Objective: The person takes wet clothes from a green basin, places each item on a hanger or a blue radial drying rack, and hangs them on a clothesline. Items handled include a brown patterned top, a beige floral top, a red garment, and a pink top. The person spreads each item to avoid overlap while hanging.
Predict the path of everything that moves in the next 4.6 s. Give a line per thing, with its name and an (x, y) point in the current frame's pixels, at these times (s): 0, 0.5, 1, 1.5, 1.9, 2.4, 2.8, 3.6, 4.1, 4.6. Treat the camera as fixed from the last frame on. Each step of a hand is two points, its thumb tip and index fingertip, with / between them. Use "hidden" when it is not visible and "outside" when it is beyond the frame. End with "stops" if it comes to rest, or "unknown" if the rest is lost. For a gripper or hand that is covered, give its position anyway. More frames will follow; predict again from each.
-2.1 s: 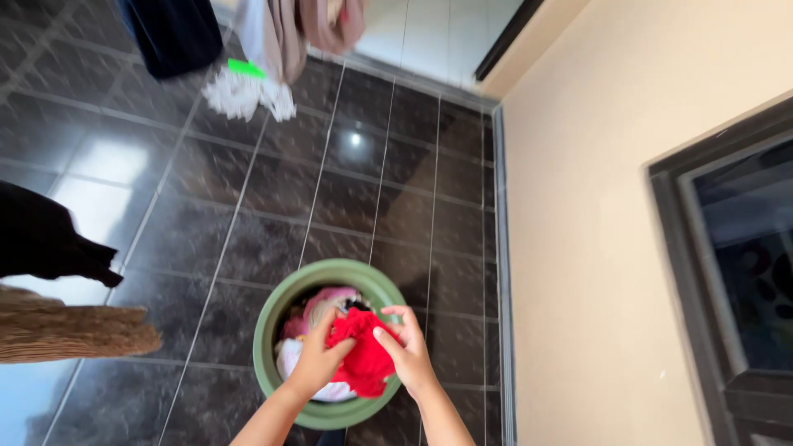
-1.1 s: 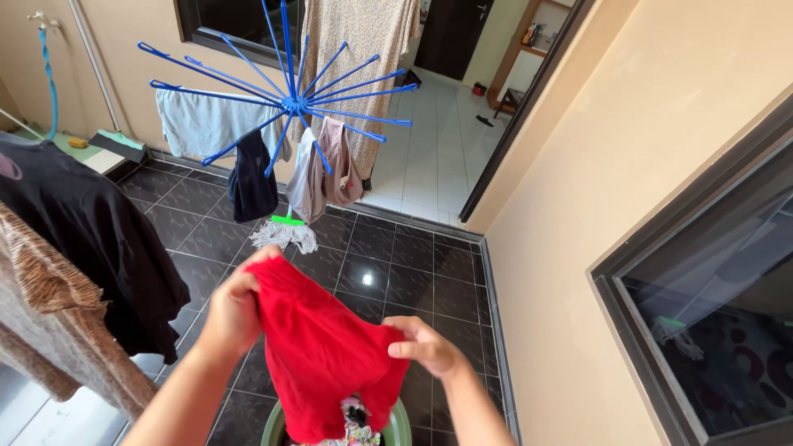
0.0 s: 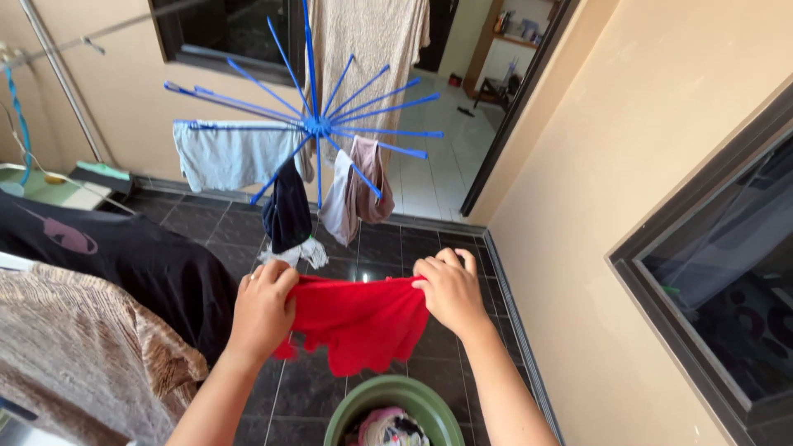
red garment: (359, 322) (349, 312) (371, 238) (396, 223) (401, 225) (406, 217) (389, 214) (363, 188) (357, 197) (353, 199)
left hand: (295, 297)/(296, 285) (299, 277)/(303, 259) (330, 226)/(332, 223) (380, 185)/(380, 170) (381, 180)/(376, 161) (315, 201)/(313, 199) (256, 193)/(254, 190) unknown
right hand: (417, 285)/(421, 280) (387, 264)/(393, 264) (382, 194)/(381, 192) (390, 197)/(392, 195) (407, 193)/(408, 191) (404, 178)/(407, 183) (397, 162)/(404, 149) (390, 137)/(387, 127) (358, 150)/(353, 134) (363, 168)/(352, 138)

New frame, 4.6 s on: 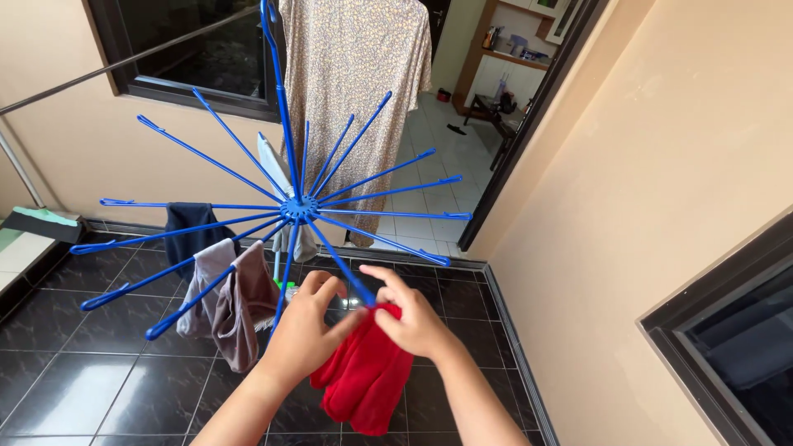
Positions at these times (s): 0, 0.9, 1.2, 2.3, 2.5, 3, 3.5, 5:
red garment: (368, 375) (400, 367) (397, 342) (344, 342) (340, 330) (331, 346) (332, 316) (312, 295)
blue radial drying rack: (300, 209) (282, 220) (283, 218) (286, 212) (286, 210) (285, 203) (275, 202) (291, 203)
left hand: (354, 316)/(343, 295) (323, 309)/(312, 330) (290, 329)/(304, 331) (265, 335)/(274, 309) (263, 333)/(266, 308) (261, 328)/(265, 307) (267, 329)/(272, 305) (266, 329)/(265, 308)
right hand: (380, 316)/(361, 268) (412, 299)/(392, 264) (406, 283)/(386, 253) (304, 256)/(298, 255) (301, 250)/(297, 241) (325, 290)/(344, 298) (306, 243)/(319, 251) (334, 302)/(333, 289)

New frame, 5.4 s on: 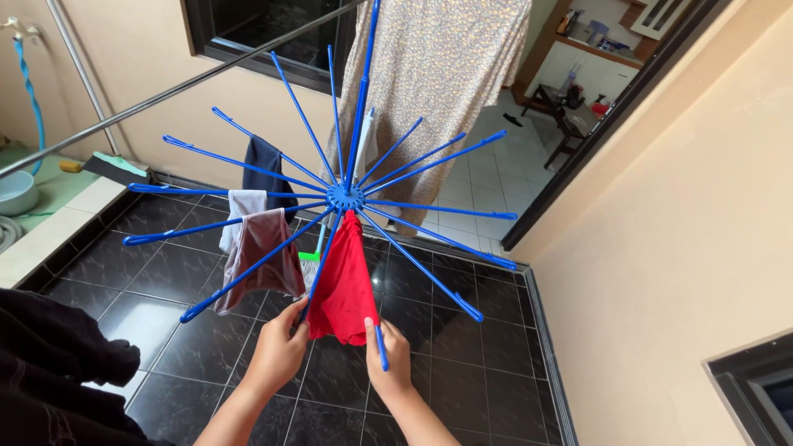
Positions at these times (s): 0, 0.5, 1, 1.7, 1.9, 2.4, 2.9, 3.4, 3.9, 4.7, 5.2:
red garment: (343, 287) (338, 314) stops
blue radial drying rack: (346, 197) (350, 202) (338, 204) (328, 221) (301, 241) stops
left hand: (306, 327)/(306, 302) (299, 333)/(302, 307) (297, 334)/(296, 320) outside/(296, 397) outside outside outside outside outside outside outside
right hand: (366, 323)/(362, 336) (349, 363)/(350, 365) (359, 373)/(372, 348) outside/(453, 433) outside outside outside outside outside outside outside

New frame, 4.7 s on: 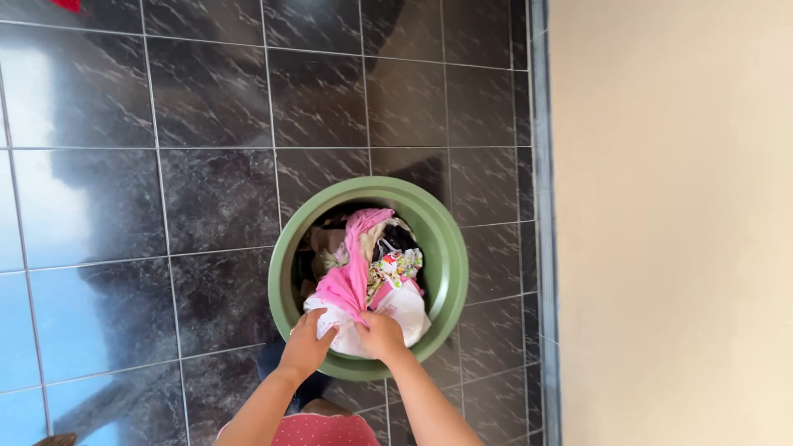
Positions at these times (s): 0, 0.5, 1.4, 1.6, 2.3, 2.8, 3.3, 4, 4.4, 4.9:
pink top: (351, 270) (420, 322) outside hidden hidden hidden hidden hidden hidden hidden
left hand: (333, 333)/(324, 310) (390, 393)/(392, 335) outside unknown
right hand: (359, 325)/(360, 326) (437, 406)/(439, 416) outside unknown

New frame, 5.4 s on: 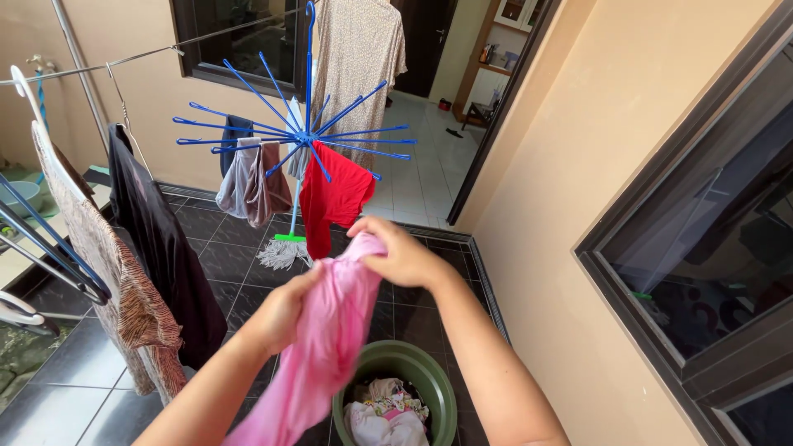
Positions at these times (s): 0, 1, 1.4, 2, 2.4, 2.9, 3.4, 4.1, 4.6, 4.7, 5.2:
pink top: (322, 341) (332, 312) (323, 326) (329, 374) (323, 377) outside outside outside outside outside outside
black plastic hanger: hidden hidden hidden hidden hidden outside outside outside outside outside (315, 238)
left hand: (322, 270)/(337, 282) (298, 250)/(300, 258) (249, 233)/(260, 256) (351, 295)/(364, 278) (271, 372)/(289, 372) outside/(93, 412) outside outside outside outside outside/(100, 391)
right hand: (369, 257)/(358, 232) (420, 227)/(416, 231) (421, 262)/(416, 236) (366, 294)/(360, 275) (348, 259)/(346, 262) (169, 356)/(145, 335) outside outside outside outside (313, 335)/(307, 336)

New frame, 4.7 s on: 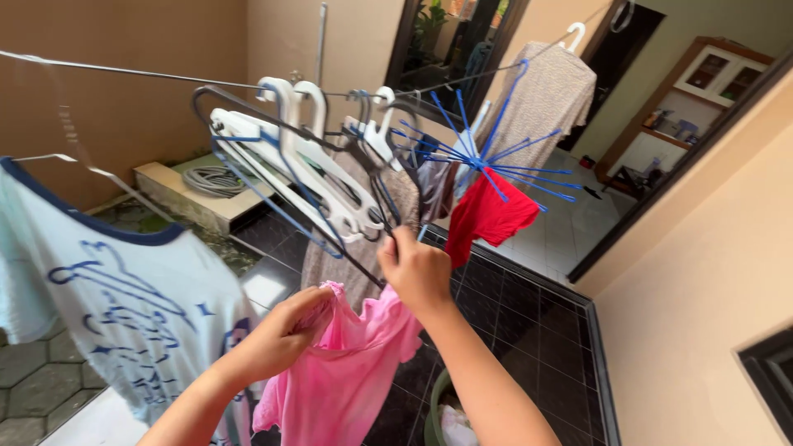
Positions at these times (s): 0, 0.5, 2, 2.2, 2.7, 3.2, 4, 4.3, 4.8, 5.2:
pink top: (337, 369) (446, 374) (466, 366) (461, 359) (458, 364) (467, 375) (488, 380) (488, 387) (497, 388) (511, 398)
black plastic hanger: (320, 173) (651, 215) (546, 279) (525, 274) (490, 272) (521, 302) (541, 310) (547, 323) (573, 311) (591, 325)
left hand: (313, 331)/(340, 300) (394, 315)/(426, 280) (489, 290)/(526, 247) (457, 280)/(481, 244) (446, 245)/(451, 237) (456, 296)/(477, 289) (430, 293)/(441, 269) (439, 292)/(451, 276) (460, 284)/(471, 266) (462, 285)/(466, 287)
right hand: (393, 240)/(399, 237) (565, 288)/(560, 287) (501, 331)/(498, 333) (506, 331)/(505, 331) (522, 335)/(526, 310) (562, 301)/(580, 308) (569, 313)/(578, 333) (558, 324)/(570, 342) (591, 304)/(601, 327) (607, 310)/(621, 337)

